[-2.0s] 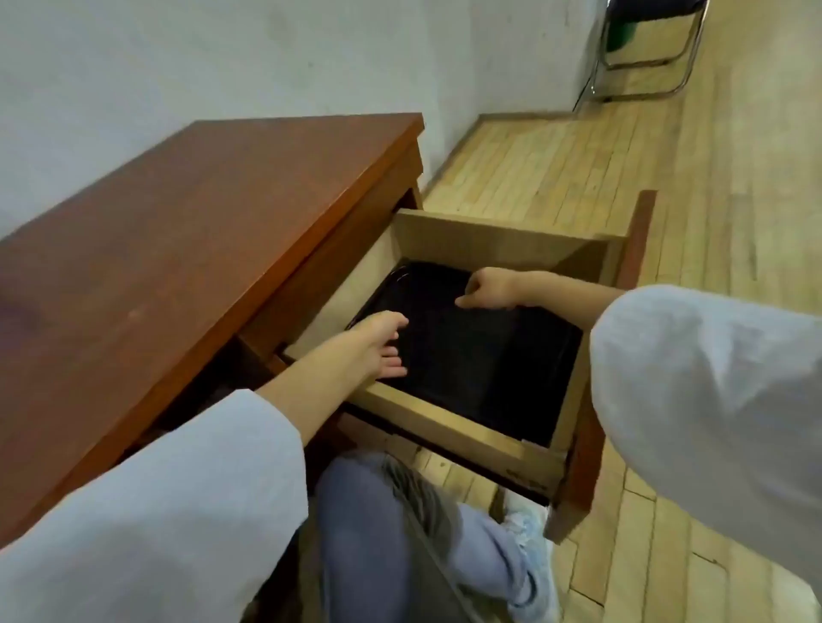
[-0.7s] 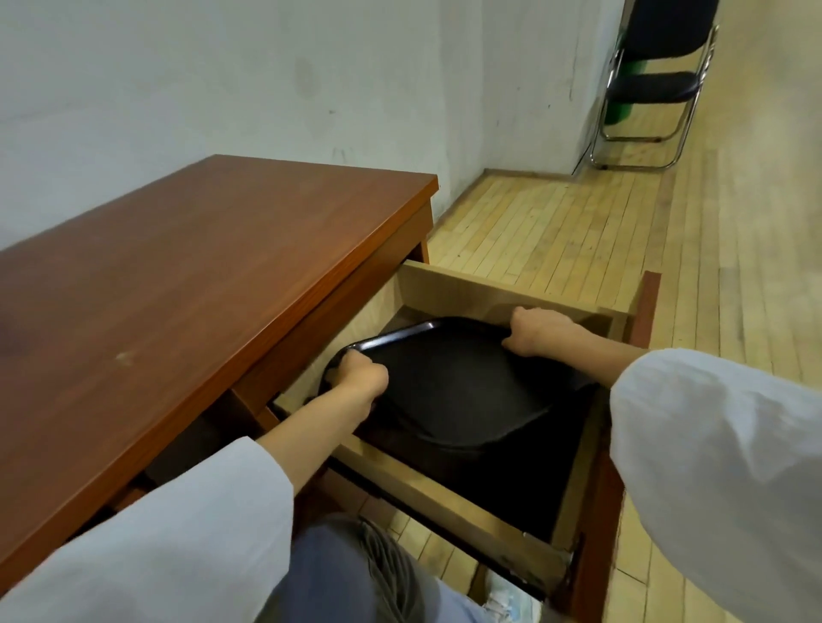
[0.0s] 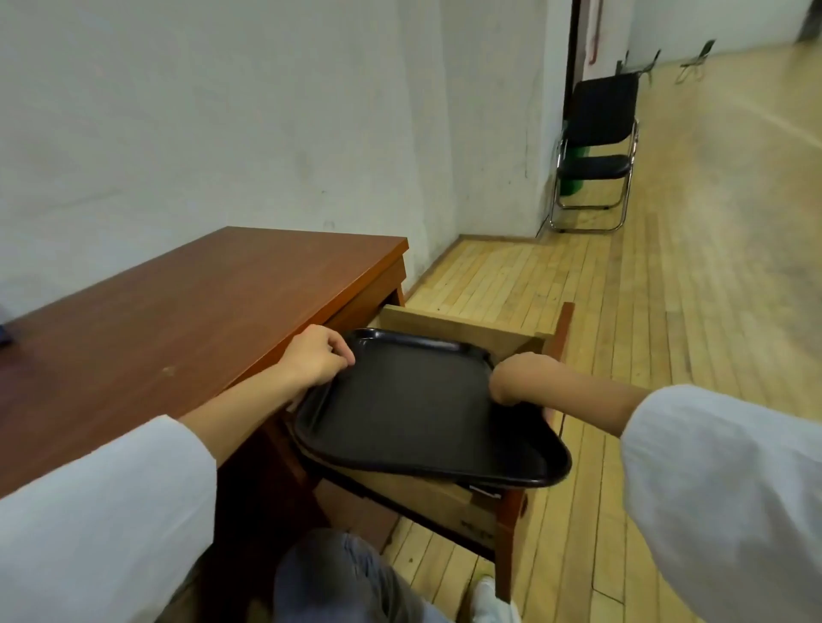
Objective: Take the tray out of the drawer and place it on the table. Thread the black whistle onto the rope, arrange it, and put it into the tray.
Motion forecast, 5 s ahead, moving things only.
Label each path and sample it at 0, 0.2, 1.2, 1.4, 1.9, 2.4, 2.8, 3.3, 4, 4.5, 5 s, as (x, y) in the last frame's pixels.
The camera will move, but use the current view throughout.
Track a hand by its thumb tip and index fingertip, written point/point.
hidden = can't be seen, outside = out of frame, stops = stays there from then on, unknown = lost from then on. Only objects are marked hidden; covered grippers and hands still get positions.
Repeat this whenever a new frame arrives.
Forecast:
black plastic tray: (424, 406) (426, 401) (71, 396) (31, 400) outside outside stops
left hand: (345, 356)/(356, 361) (336, 327)/(350, 327) outside/(3, 434) outside outside outside outside outside outside outside outside
right hand: (505, 390)/(512, 397) (524, 381)/(534, 395) (202, 303)/(210, 310) (161, 319)/(169, 316) (92, 348)/(84, 331) outside outside outside outside outside outside

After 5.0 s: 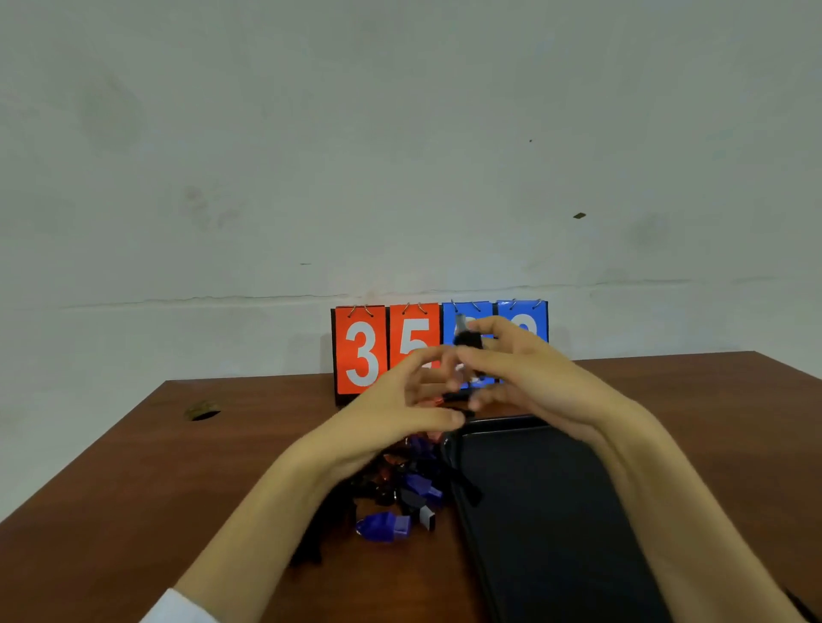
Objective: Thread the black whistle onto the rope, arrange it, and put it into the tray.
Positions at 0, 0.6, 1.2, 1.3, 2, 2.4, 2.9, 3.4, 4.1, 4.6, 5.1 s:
black whistle with cord: (467, 338) (475, 349) (447, 402) (429, 430) (446, 347) (436, 407) (428, 391) (462, 345) (426, 443) (451, 346) (434, 385)
left hand: (464, 417)/(469, 357) (446, 395)/(457, 405) (435, 402)/(442, 409) (433, 396)/(444, 402) (447, 388)/(449, 404) (450, 403)/(429, 416) (429, 366)/(416, 426) (455, 405)/(446, 430) (435, 373)/(420, 412) (430, 390)/(435, 416) (465, 406)/(453, 420)
right hand: (449, 352)/(445, 336) (479, 344)/(458, 348) (461, 410)/(449, 396) (450, 433)/(436, 423) (458, 362)/(460, 357) (445, 425)/(441, 417) (444, 410)/(437, 405) (474, 361)/(481, 353) (446, 446)/(442, 443) (464, 366)/(464, 359) (449, 393)/(449, 385)

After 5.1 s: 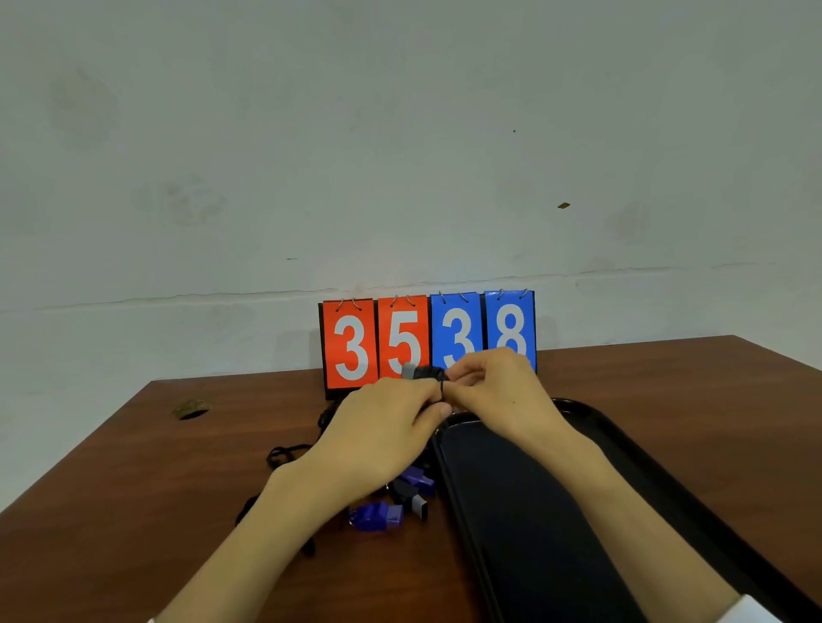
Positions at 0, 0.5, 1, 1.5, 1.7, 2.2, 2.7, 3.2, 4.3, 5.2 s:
black whistle with cord: (424, 375) (389, 427) (421, 348) (427, 376) (413, 391) (407, 406) (407, 398) (392, 431) (400, 416) (424, 417)
left hand: (454, 394)/(443, 409) (416, 376)/(393, 406) (415, 369)/(414, 410) (412, 380)/(420, 378) (411, 373)/(415, 360) (409, 383)/(407, 379) (395, 385)/(401, 388) (385, 418)/(389, 426) (397, 393)/(409, 395) (417, 396)/(405, 366)
right hand: (439, 382)/(439, 375) (413, 430)/(402, 419) (438, 367)/(433, 357) (443, 378)/(440, 361) (425, 390)/(421, 376) (407, 397)/(400, 382) (405, 400)/(403, 392) (398, 424)/(395, 410) (413, 408)/(407, 396) (411, 431)/(404, 367)

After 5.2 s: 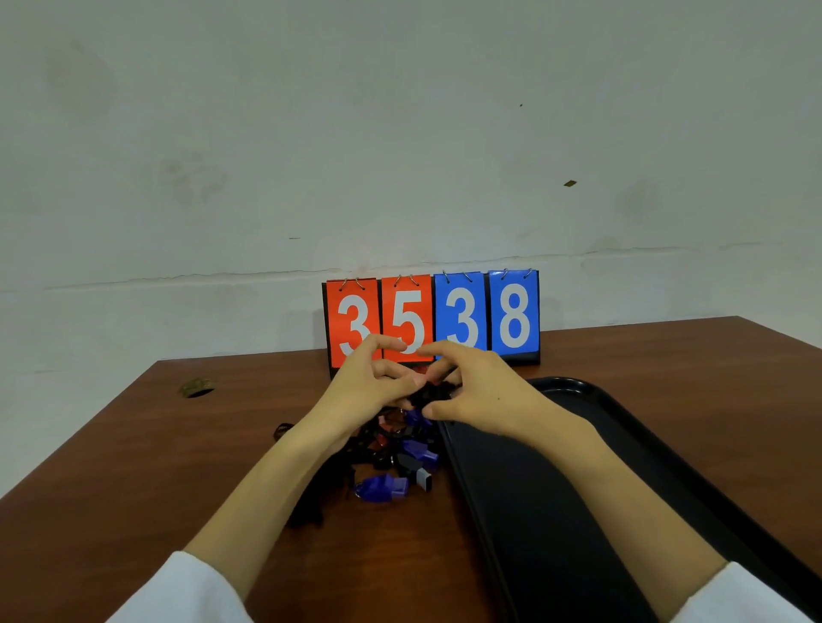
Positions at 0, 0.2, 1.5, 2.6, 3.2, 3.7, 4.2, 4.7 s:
black whistle with cord: (430, 393) (457, 383) hidden (502, 420) stops
black whistle with cord: (415, 473) (415, 473) (423, 338) (505, 381) (524, 291) (526, 244) (464, 283) (460, 316)
left hand: (424, 372)/(411, 343) (399, 357)/(396, 349) (415, 352)/(406, 357) (341, 315)/(337, 318) (370, 350)/(374, 418) (383, 399)/(383, 405) (446, 338)/(453, 353) (417, 364)/(412, 371)
right hand: (418, 407)/(411, 344) (454, 397)/(453, 362) (403, 353)/(398, 362) (496, 390)/(522, 399) (510, 289)/(519, 309) (509, 252)/(505, 262) (442, 295)/(435, 306) (466, 327)/(463, 331)

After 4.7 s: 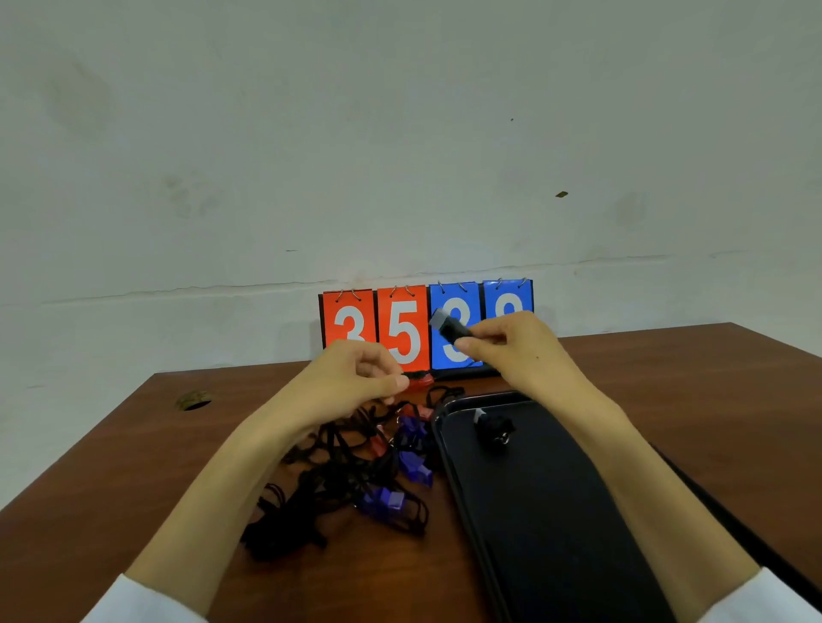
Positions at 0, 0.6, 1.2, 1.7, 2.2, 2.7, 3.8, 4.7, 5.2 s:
black whistle with cord: (451, 328) (409, 352) (438, 348) (400, 413) (422, 337) (446, 323) (403, 380) (428, 414) (410, 385)
left hand: (410, 375)/(405, 382) (407, 348)/(418, 376) (444, 362)/(435, 398) (412, 339)/(402, 371) (429, 360)/(437, 398) (435, 376)/(432, 372) (406, 371)/(400, 390) (421, 344)/(399, 384) (406, 371)/(397, 391)
right hand: (458, 337)/(456, 342) (427, 372)/(419, 370) (449, 353)/(454, 358) (416, 416)/(416, 422) (436, 353)/(431, 355) (459, 333)/(458, 335) (421, 392)/(413, 400) (439, 416)/(448, 428) (426, 397)/(421, 407)

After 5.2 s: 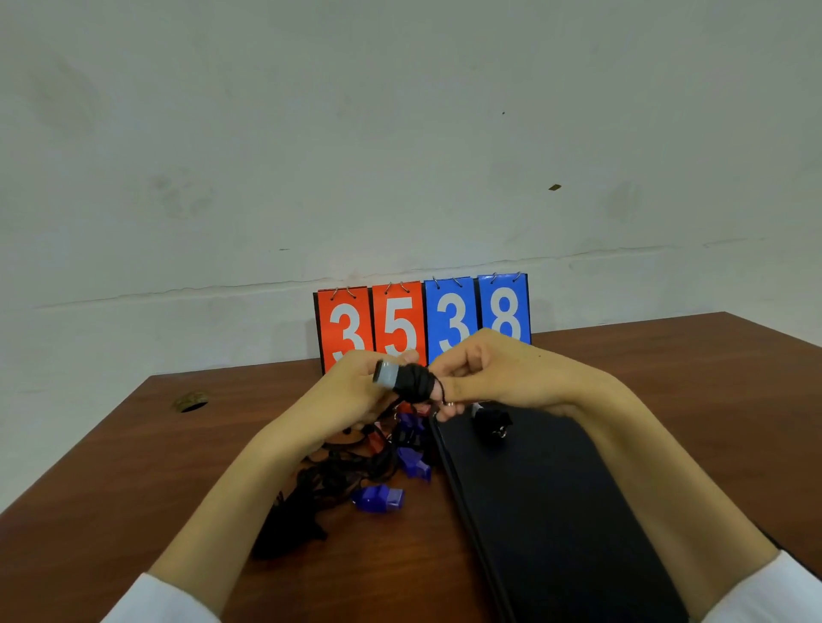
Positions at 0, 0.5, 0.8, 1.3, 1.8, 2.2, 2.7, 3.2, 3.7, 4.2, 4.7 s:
black whistle with cord: (406, 380) (437, 334) (429, 364) (409, 379) (400, 379) (405, 382) (398, 386) (403, 394) (404, 392) (410, 398) (411, 399)
left hand: (401, 367)/(393, 387) (427, 372)/(423, 408) (425, 386)/(424, 406) (404, 355)/(410, 342) (397, 350)/(403, 338) (407, 361)/(406, 351) (393, 366)/(389, 375) (390, 380)/(403, 378) (396, 389)/(398, 395) (405, 384)/(410, 370) (404, 380)/(415, 360)
right hand: (422, 392)/(417, 401) (449, 343)/(446, 348) (444, 364)/(465, 384) (414, 373)/(419, 374) (403, 370)/(408, 371) (405, 371)/(406, 366) (398, 387)/(404, 384) (403, 391)/(413, 391) (410, 394)/(413, 392) (413, 390)/(416, 382) (410, 397)/(414, 395)

